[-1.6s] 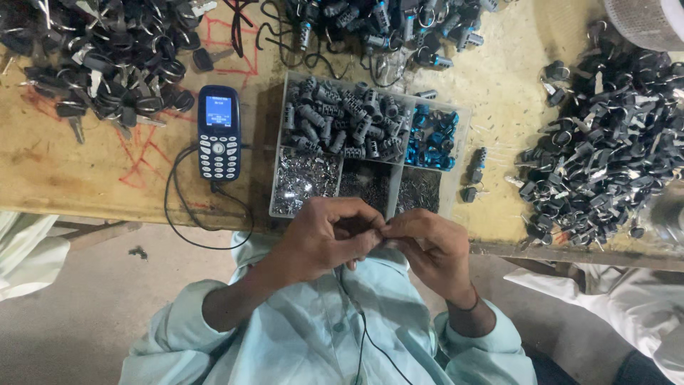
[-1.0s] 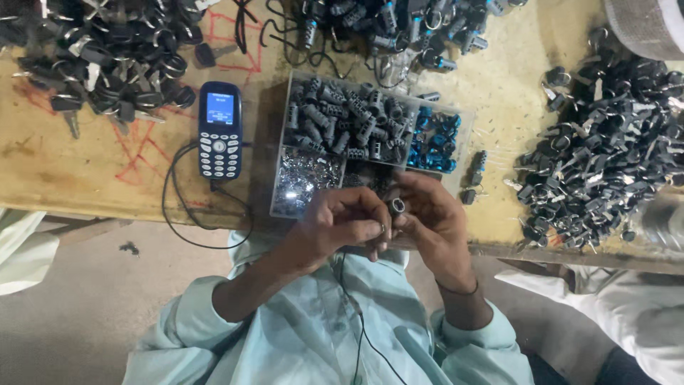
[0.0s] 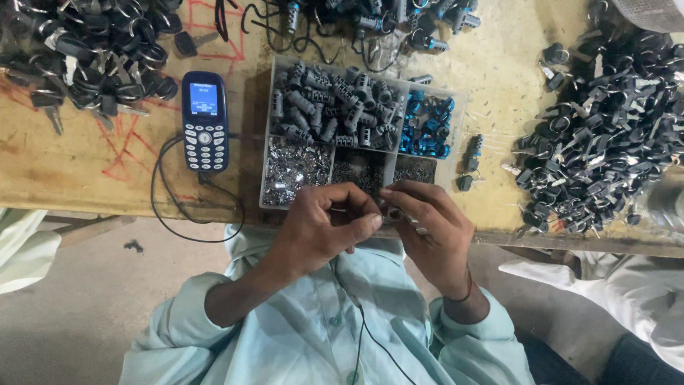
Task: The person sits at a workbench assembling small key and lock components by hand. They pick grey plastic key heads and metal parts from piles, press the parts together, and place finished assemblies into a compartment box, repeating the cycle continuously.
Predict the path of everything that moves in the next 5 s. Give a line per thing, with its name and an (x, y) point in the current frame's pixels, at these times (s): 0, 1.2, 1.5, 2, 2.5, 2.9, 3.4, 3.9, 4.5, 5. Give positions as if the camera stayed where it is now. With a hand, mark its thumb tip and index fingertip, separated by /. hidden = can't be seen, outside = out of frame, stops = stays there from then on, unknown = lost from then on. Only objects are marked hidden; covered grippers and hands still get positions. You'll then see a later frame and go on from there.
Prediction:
assembled lock cylinder with black keys: (471, 163) (471, 163) (471, 163) (471, 163) (471, 163) (471, 163) (471, 163) (462, 158) (384, 192) (485, 135)
grey lock cylinder: (393, 214) (373, 208) (372, 213) (380, 219) (385, 214) (383, 220) (388, 232) (371, 217) (371, 218) hidden
blue lock cap: hidden hidden hidden hidden (399, 211) (390, 219) (396, 233) (376, 216) hidden hidden
left hand: (376, 221)/(373, 220) (372, 217)/(366, 207) (373, 220)/(374, 206) (376, 224)/(379, 213) (362, 236)/(381, 218) (366, 238)/(374, 227) (388, 243)/(396, 218) (367, 220)/(376, 202) (365, 225)/(370, 201) (344, 233)/(338, 225)
right hand: (395, 214)/(391, 191) (393, 224)/(380, 192) (407, 193)/(403, 167) (429, 126)/(432, 117) (407, 226)/(396, 205) (400, 222)/(388, 211) (413, 223)/(405, 192) (462, 190)/(472, 177) (398, 223)/(426, 209) (470, 209)/(524, 131)

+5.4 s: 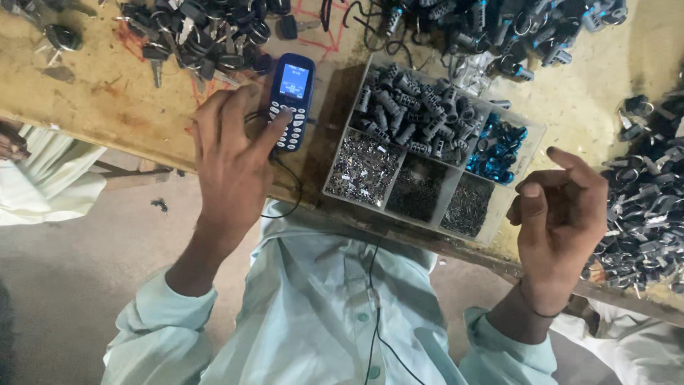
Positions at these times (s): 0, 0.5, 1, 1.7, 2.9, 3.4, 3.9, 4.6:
left hand: (259, 150)/(286, 114) (280, 138)/(287, 113) (348, 195)/(352, 188) (361, 206)/(356, 198) (417, 234)/(423, 226) (417, 233)/(423, 224) (412, 232)/(415, 224) (415, 222)/(418, 216)
right hand: (532, 181)/(558, 162) (514, 195)/(523, 173) (411, 206)/(418, 198) (435, 205)/(434, 204) (440, 233)/(428, 231) (436, 231)/(430, 229) (425, 228)/(435, 204) (473, 213)/(477, 204)

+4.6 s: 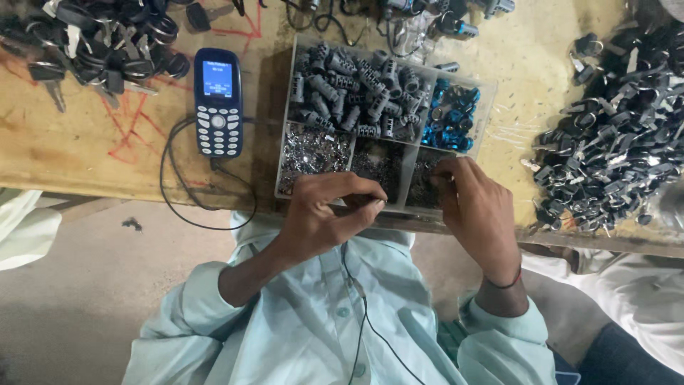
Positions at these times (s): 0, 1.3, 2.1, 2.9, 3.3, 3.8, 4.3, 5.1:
grey lock cylinder: hidden hidden hidden hidden (388, 128) (387, 135) (394, 207) (389, 219)
left hand: (378, 203)/(379, 197) (382, 210)/(381, 200) (384, 220)/(391, 211) (377, 220)/(380, 219) (386, 215)/(390, 212) (377, 220)/(378, 214) (381, 215)/(373, 213) (382, 224)/(387, 213)
right hand: (438, 181)/(441, 172) (433, 198)/(435, 192) (398, 224)/(406, 217) (395, 156)/(397, 144) (398, 156)/(404, 133) (392, 163)/(402, 142) (408, 205)/(399, 193) (440, 122)/(445, 114)

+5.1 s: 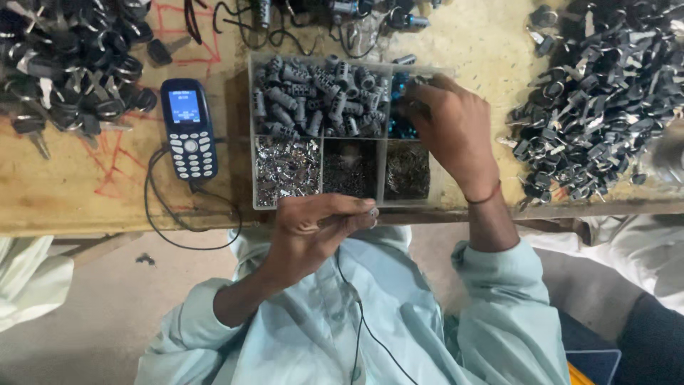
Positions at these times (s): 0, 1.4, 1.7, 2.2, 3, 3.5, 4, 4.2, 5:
grey lock cylinder: (371, 215) (358, 220) (358, 207) (366, 213) (377, 222) (459, 313) hidden hidden hidden
blue lock cap: hidden (363, 219) (363, 207) (372, 213) (381, 221) (476, 305) hidden hidden hidden
black keys on a ring: hidden (518, 148) (494, 184) (492, 168) (390, 224) hidden hidden hidden hidden
left hand: (365, 221)/(368, 209) (361, 224)/(369, 206) (359, 215)/(368, 197) (361, 221)/(377, 204) (357, 237)/(372, 211) (346, 257)/(342, 188) (292, 186)/(284, 187) (291, 191)/(283, 187) (339, 199)/(341, 186)
right hand: (411, 113)/(414, 105) (503, 162)/(511, 144) (510, 192)/(511, 177) (500, 172)/(496, 163) (409, 248)/(379, 220) (431, 263)/(392, 245) (368, 194)/(371, 182) (374, 197)/(365, 177) (361, 195)/(352, 196)

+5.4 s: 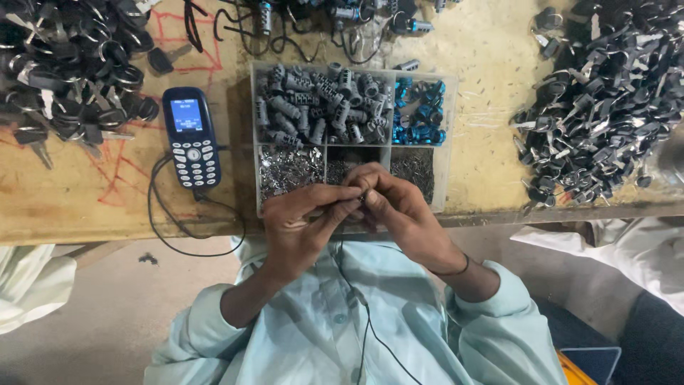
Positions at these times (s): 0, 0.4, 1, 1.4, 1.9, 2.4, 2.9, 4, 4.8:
left hand: (351, 203)/(354, 191) (335, 205)/(340, 195) (347, 218)/(351, 211) (355, 213)/(356, 205) (363, 217)/(364, 208) (363, 220)/(367, 212) (361, 233)/(366, 226) (364, 223)/(359, 221) (368, 224)/(369, 214)
right hand: (368, 196)/(357, 198) (360, 204)/(356, 187) (394, 202)/(399, 192) (415, 185)/(414, 174) (408, 198)/(412, 191) (382, 221)/(385, 214) (379, 223)/(384, 205) (392, 215)/(382, 205) (441, 112)/(442, 102)

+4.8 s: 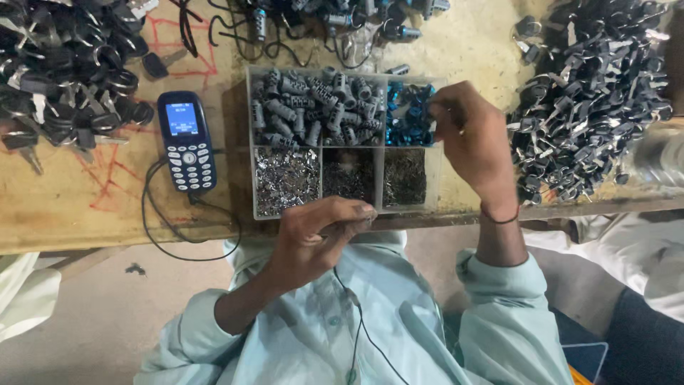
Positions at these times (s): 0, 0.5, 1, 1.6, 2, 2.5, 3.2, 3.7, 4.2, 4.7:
grey lock cylinder: (367, 215) (365, 209) (369, 219) (351, 222) (362, 217) (370, 211) (423, 163) (463, 126) stops
blue lock cap: hidden (398, 205) (376, 217) (358, 224) (369, 218) hidden hidden (465, 137) stops
black keys on a ring: hidden hidden hidden hidden (543, 136) (388, 210) (480, 182) (470, 156) stops
left hand: (364, 224)/(365, 214) (352, 223)/(368, 210) (358, 238)/(365, 229) (354, 227)/(362, 214) (368, 219)/(374, 206) (348, 227)/(373, 205) (371, 235)/(365, 187) (292, 193)/(282, 192) (329, 207)/(328, 198) (358, 199)/(363, 185)
right hand: (431, 115)/(431, 106) (398, 218)/(397, 191) (388, 223)/(382, 205) (491, 153)/(499, 136) (556, 143)/(557, 141) (399, 225)/(399, 197) (453, 186)/(456, 155) (352, 196)/(354, 182) (360, 197)/(361, 188) (374, 195)/(365, 193)

